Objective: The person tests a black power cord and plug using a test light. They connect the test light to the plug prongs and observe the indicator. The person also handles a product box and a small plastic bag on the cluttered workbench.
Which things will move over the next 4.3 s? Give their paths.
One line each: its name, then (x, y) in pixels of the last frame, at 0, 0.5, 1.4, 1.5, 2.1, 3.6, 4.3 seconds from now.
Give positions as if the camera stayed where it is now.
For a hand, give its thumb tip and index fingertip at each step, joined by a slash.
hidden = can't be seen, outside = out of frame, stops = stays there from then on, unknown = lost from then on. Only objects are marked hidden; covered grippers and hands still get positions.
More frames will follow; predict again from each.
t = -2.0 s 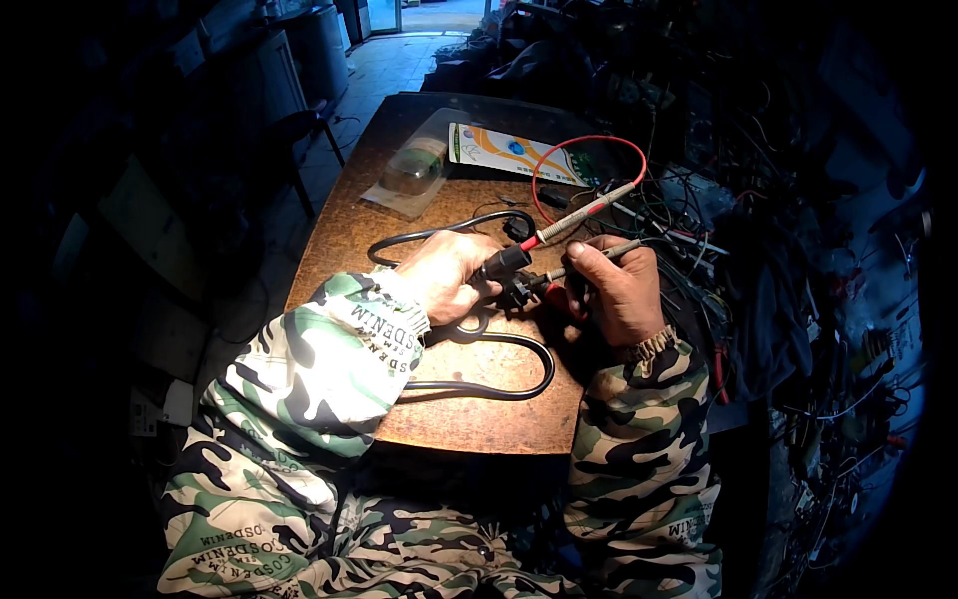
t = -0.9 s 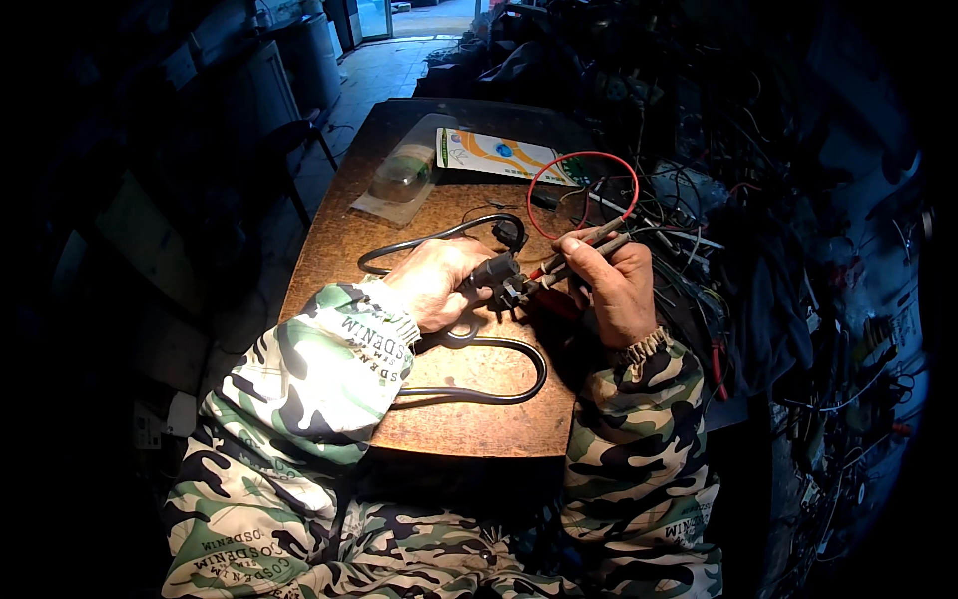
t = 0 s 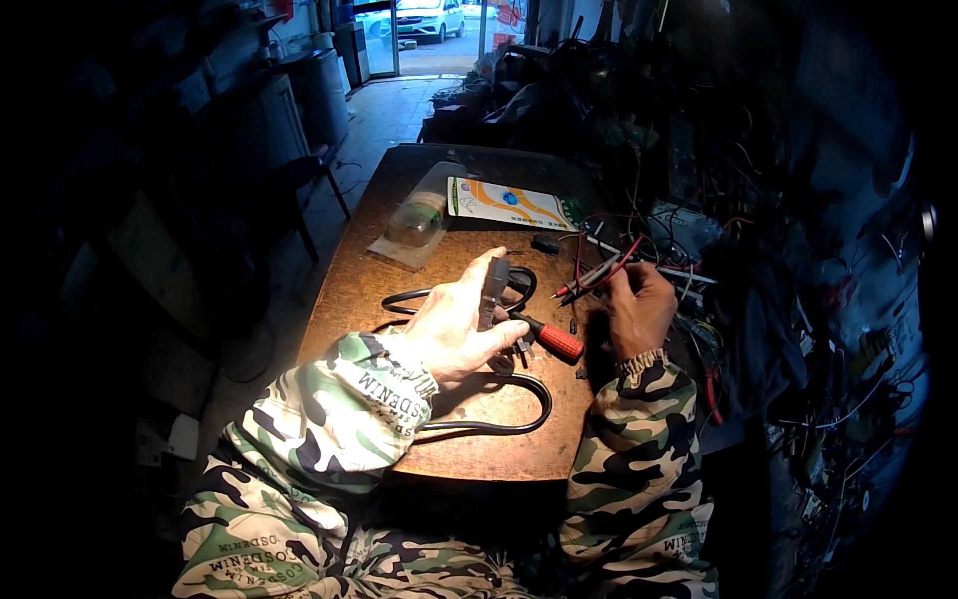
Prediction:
black power cord: (491, 368) (496, 385) (459, 369) stops
red multimeter probe: (588, 277) (578, 287) (552, 314) (550, 316) (550, 316) hidden hidden
printed packaging card: (512, 205) (471, 198) (551, 202) (530, 193) (546, 221) (557, 252) (555, 252)
left hand: (514, 327)/(499, 255) (497, 311)/(492, 284) (462, 253)/(474, 224) (445, 249)/(454, 222) (449, 259)/(454, 231) (470, 319)/(475, 308) (470, 321)/(476, 310)
right hand: (614, 263)/(614, 269) (496, 219)/(498, 209) (573, 260)/(580, 240) (576, 250)/(589, 234) (650, 219)/(632, 222) (643, 215)/(628, 215) (638, 217)/(622, 219)

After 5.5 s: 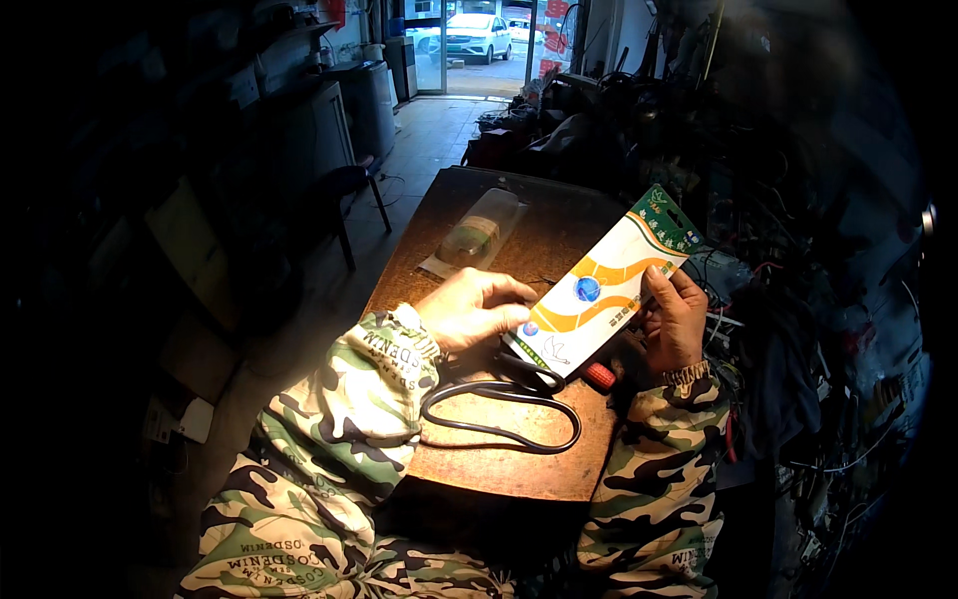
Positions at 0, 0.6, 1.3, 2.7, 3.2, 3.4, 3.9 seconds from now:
printed packaging card: (603, 288) (641, 287) (619, 287) (626, 262) (578, 263) stops
clear plastic blister pack: (474, 235) (484, 232) (496, 195) (472, 229) (474, 221) stops
left hand: (521, 308)/(526, 296) (471, 256)/(433, 216) (421, 213)/(466, 210) (411, 231)/(417, 226) (511, 348)/(513, 305) (501, 352)/(501, 331) (514, 309)/(510, 307)
right hand: (652, 265)/(642, 262) (690, 267)/(683, 259) (681, 269)/(672, 262) (686, 264)/(674, 258) (662, 270)/(656, 272) (605, 297)/(603, 295) (576, 320)/(582, 316)

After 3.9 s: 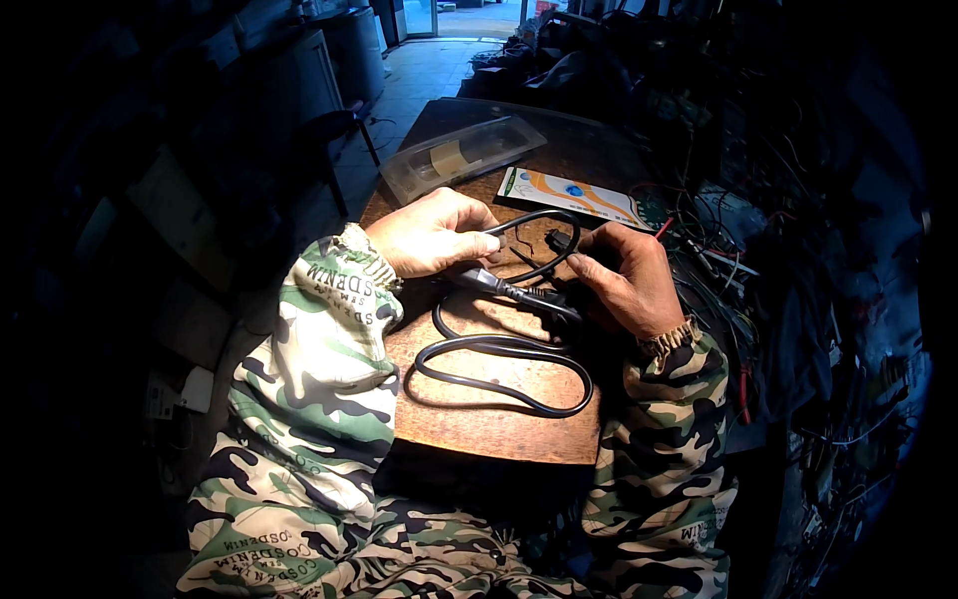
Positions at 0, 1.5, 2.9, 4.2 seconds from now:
black power cord: (494, 338) (516, 333) (544, 334) (535, 349)
green test lead with alligator clips: hidden hidden (779, 421) (746, 419)
left hand: (501, 246)/(497, 244) (587, 235)/(609, 204) (571, 238)/(555, 236) (563, 246)/(554, 240)
right hand: (571, 259)/(578, 255) (561, 260)/(567, 259) (517, 440)/(535, 424) (704, 462)/(720, 451)

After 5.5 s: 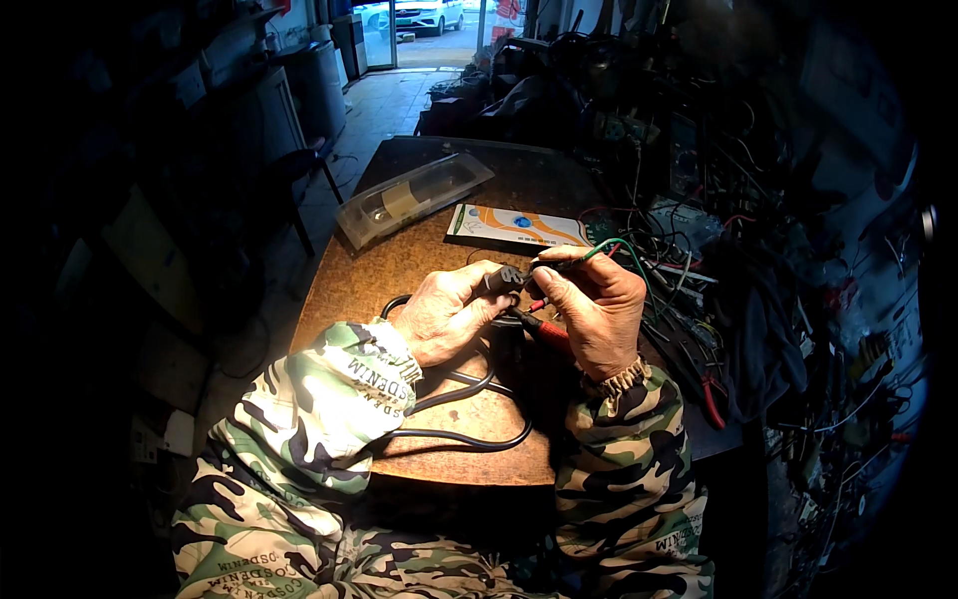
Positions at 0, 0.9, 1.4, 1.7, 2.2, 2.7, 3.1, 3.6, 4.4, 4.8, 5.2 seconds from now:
green test lead with alligator clips: (629, 247) (616, 272) (610, 233) (578, 228) (590, 237) (578, 227) (570, 224) (569, 227) (565, 240) (565, 251) (570, 246)
left hand: (504, 298)/(511, 289) (508, 304)/(508, 298) (498, 269)/(497, 269) (466, 256)/(451, 269) (494, 263)/(484, 270) (481, 249)/(475, 255) (480, 245)/(469, 252) (482, 253)/(474, 254) (476, 260)/(466, 252) stops
right hand: (540, 276)/(543, 256) (529, 291)/(532, 276) (773, 290)/(738, 305) (727, 251)/(720, 254) (685, 258)/(690, 247) (702, 248)/(704, 237) (696, 245)/(701, 239) (692, 246)/(699, 238) (700, 240)/(707, 234) (726, 251)/(740, 231) (711, 250)/(727, 224)

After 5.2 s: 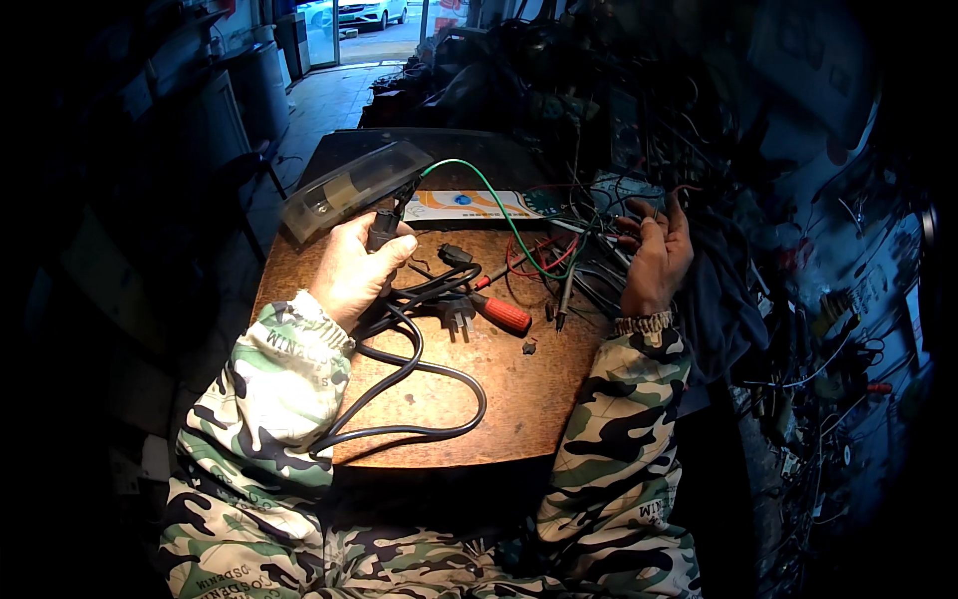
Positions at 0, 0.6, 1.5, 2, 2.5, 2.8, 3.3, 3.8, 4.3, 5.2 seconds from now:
green test lead with alligator clips: (506, 217) (506, 222) (537, 199) (536, 209) (491, 224) (485, 217) (488, 212) (509, 214) (488, 198) (515, 210)
left hand: (415, 239)/(405, 235) (416, 236)/(408, 234) (425, 237)/(420, 238) (416, 234)/(411, 236) (404, 225)/(396, 232) (404, 230)/(396, 236) (405, 229)/(396, 234) (405, 228)/(396, 232) (409, 231)/(400, 230) (420, 240)/(403, 204)
right hand: (653, 215)/(668, 190) (674, 221)/(682, 191) (654, 71)/(641, 70) (707, 123)/(695, 126) (670, 214)/(691, 214) (529, 255)/(548, 261) (546, 272)/(546, 258) (568, 260)/(574, 248) (543, 258)/(539, 237) (554, 246)/(551, 232)

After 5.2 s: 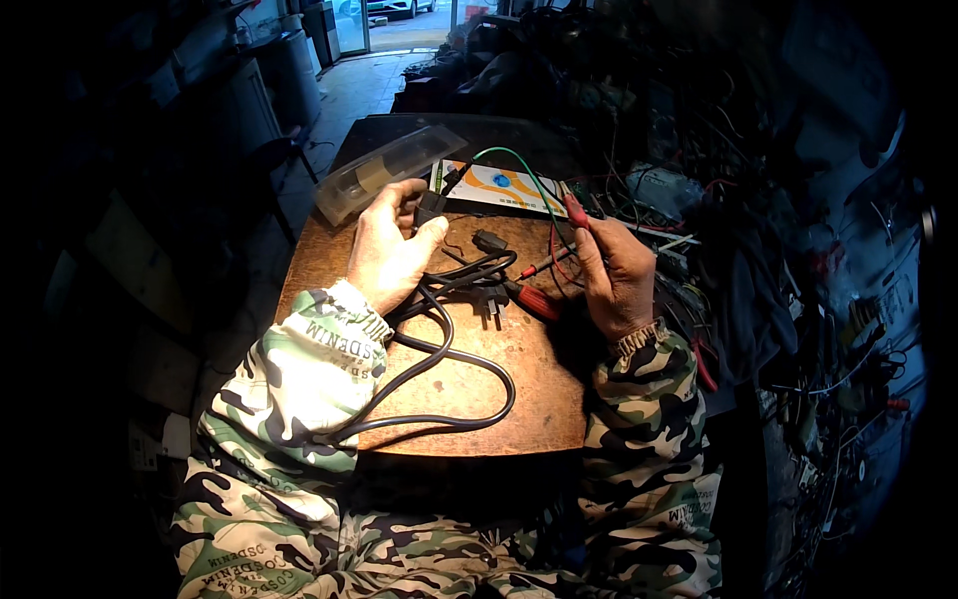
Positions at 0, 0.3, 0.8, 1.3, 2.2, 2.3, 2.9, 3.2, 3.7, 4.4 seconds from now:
green test lead with alligator clips: (542, 195) (498, 205) (507, 245) (477, 233) (499, 212) (497, 213) (507, 222) (510, 224) (498, 219) (492, 240)
tan-handled tool: hidden hidden hidden hidden hidden hidden (837, 420) (837, 420) (845, 392) (721, 206)
left hand: (443, 225)/(425, 188) (480, 262)/(474, 236) (407, 177)/(427, 198) (412, 191)/(423, 191) (403, 174)/(412, 171) (403, 174)/(413, 173) (415, 185)/(424, 186) (416, 187)/(426, 188) (407, 187)/(415, 188) (432, 209)/(445, 212)
right hand: (581, 233)/(578, 218) (514, 258)/(523, 240) (569, 233)/(572, 212) (761, 312)/(763, 294) (658, 505)/(668, 493) (663, 493)/(676, 480) (642, 454)/(662, 449) (639, 511)/(646, 501) (831, 410)/(838, 410) (703, 310)/(698, 278)

